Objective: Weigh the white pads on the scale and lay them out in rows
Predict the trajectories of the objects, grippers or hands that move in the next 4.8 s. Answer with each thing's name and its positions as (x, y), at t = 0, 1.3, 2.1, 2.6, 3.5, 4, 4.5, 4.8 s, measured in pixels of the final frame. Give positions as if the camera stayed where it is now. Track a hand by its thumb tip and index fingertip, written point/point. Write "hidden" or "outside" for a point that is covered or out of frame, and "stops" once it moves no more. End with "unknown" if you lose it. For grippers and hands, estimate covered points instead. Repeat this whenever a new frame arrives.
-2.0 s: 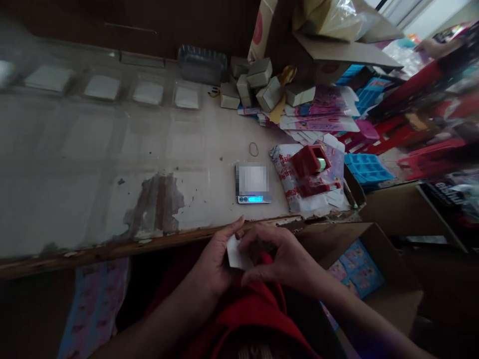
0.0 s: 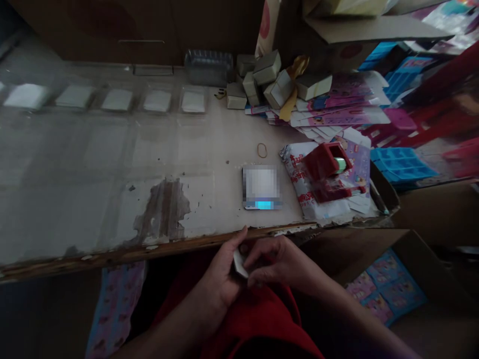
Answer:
thin stack of white pads: (240, 264) (241, 284) (201, 273) (225, 278) (237, 277) (230, 297) (201, 279) (208, 260)
left hand: (250, 229)/(252, 242) (252, 246)/(246, 250) (210, 232)/(204, 241) (239, 232)/(233, 252) (244, 234)/(241, 243) (238, 250)/(239, 255) (211, 242)/(215, 239) (217, 226)/(220, 223)
right hand: (248, 286)/(245, 273) (277, 193)/(276, 191) (267, 196)/(267, 190) (234, 307)/(233, 274) (267, 199)/(258, 193) (274, 174)/(269, 169) (265, 185)/(263, 183) (265, 188)/(265, 191)

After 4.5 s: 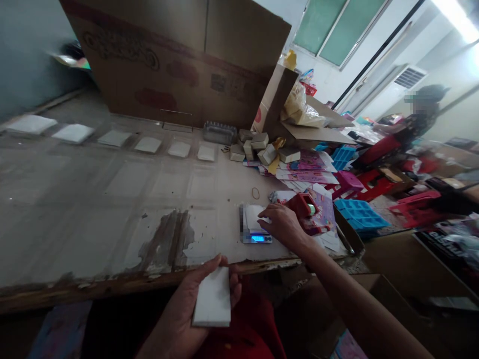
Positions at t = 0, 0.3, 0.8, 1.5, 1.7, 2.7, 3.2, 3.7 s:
thin stack of white pads: (213, 297) (220, 278) (242, 268) (247, 267) (251, 267) (233, 287) (204, 293) outside
small batch of white pads: (255, 216) (254, 215) (257, 217) (257, 217) (257, 217) (255, 216) (254, 210) (195, 186)
left hand: (224, 261)/(225, 261) (229, 248)/(229, 248) (251, 241)/(248, 241) (248, 249)/(245, 235) (250, 244)/(251, 239) (241, 274)/(237, 255) (212, 272)/(211, 254) (25, 348)/(28, 318)
right hand: (261, 220)/(259, 218) (260, 222)/(260, 226) (270, 216)/(266, 218) (260, 258)/(254, 252) (263, 285)/(260, 267) (262, 232)/(258, 223) (260, 222)/(254, 220) (187, 192)/(188, 192)

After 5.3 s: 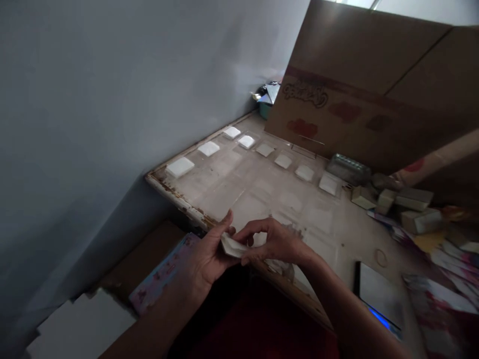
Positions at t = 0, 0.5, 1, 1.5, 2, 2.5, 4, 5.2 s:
thin stack of white pads: (233, 245) (319, 289) (367, 300) (376, 308) (385, 311) (388, 312) (383, 320) outside
small batch of white pads: hidden hidden hidden hidden hidden hidden (371, 295) (378, 286)
left hand: (234, 214)/(231, 230) (313, 258)/(314, 269) (363, 277)/(355, 283) (372, 282)/(362, 290) (402, 311)/(370, 294) (385, 296)/(369, 298) (383, 289)/(365, 284) outside
right hand: (243, 266)/(236, 241) (332, 322)/(317, 288) (389, 331)/(369, 302) (401, 339)/(374, 306) (420, 345)/(379, 311) (428, 352)/(389, 311) (424, 316)/(409, 306) outside

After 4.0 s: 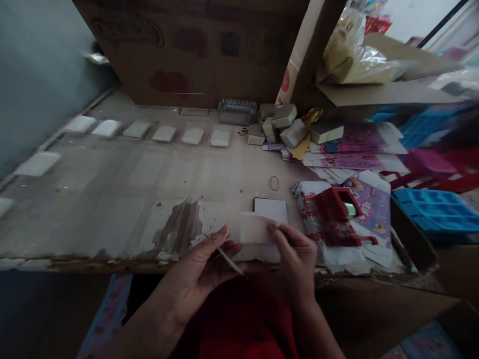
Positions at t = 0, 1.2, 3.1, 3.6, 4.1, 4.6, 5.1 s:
thin stack of white pads: (231, 261) outside hidden hidden hidden hidden hidden
small batch of white pads: (256, 228) (270, 213) stops
thick bundle of white pads: (327, 132) (327, 132) (327, 164) (228, 255) (219, 245) (202, 238) (211, 252)
cardboard cover piece: hidden hidden hidden (218, 275) (214, 250) (193, 253) (204, 272)
left hand: (227, 233)/(225, 233) (295, 353)/(284, 333) (257, 208)/(265, 209) (196, 243)/(230, 233) unknown
right hand: (273, 229)/(269, 225) outside (319, 166)/(342, 118) (226, 278)/(217, 271) (217, 266)/(212, 270) (226, 294)/(219, 286) (219, 281)/(208, 281)

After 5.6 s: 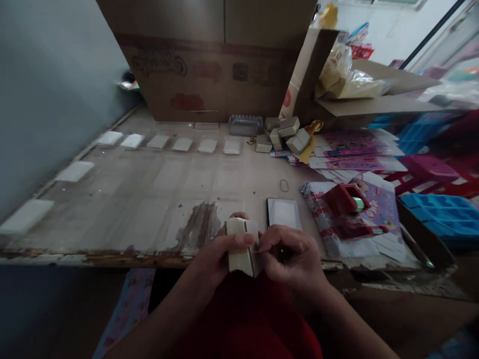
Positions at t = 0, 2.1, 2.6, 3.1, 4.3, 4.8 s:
thick bundle of white pads: (242, 245) (281, 282) (277, 302) (267, 297) (284, 297) (276, 307)
cardboard cover piece: (252, 246) (289, 276) (295, 304) (293, 299) hidden hidden
left hand: (252, 241)/(255, 221) (280, 260)/(294, 257) unknown
right hand: (263, 257)/(264, 262) (477, 229)/outside outside/(284, 269) (294, 354)/(291, 262) (291, 329)/(288, 309) (291, 324)/(291, 312)

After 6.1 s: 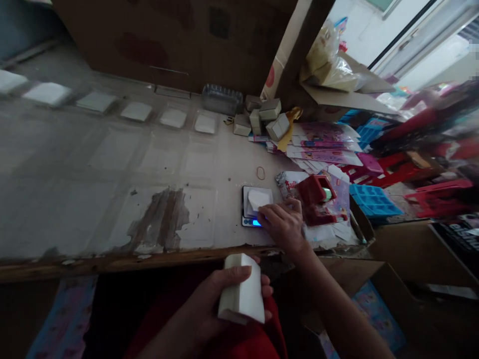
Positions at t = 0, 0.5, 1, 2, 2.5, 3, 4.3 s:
small batch of white pads: (258, 199) (258, 199) (258, 199) (256, 197) (217, 153) outside hidden
thick bundle of white pads: (242, 289) (241, 306) (238, 305) (233, 302) (110, 307) outside (183, 302)
left hand: (251, 269)/(257, 264) (250, 287)/(258, 278) unknown
right hand: (263, 211)/(260, 212) (276, 211)/(276, 207) (266, 334)/(267, 310) (263, 209)/(258, 208) (212, 162)/(217, 162) outside (191, 322)/(187, 277)

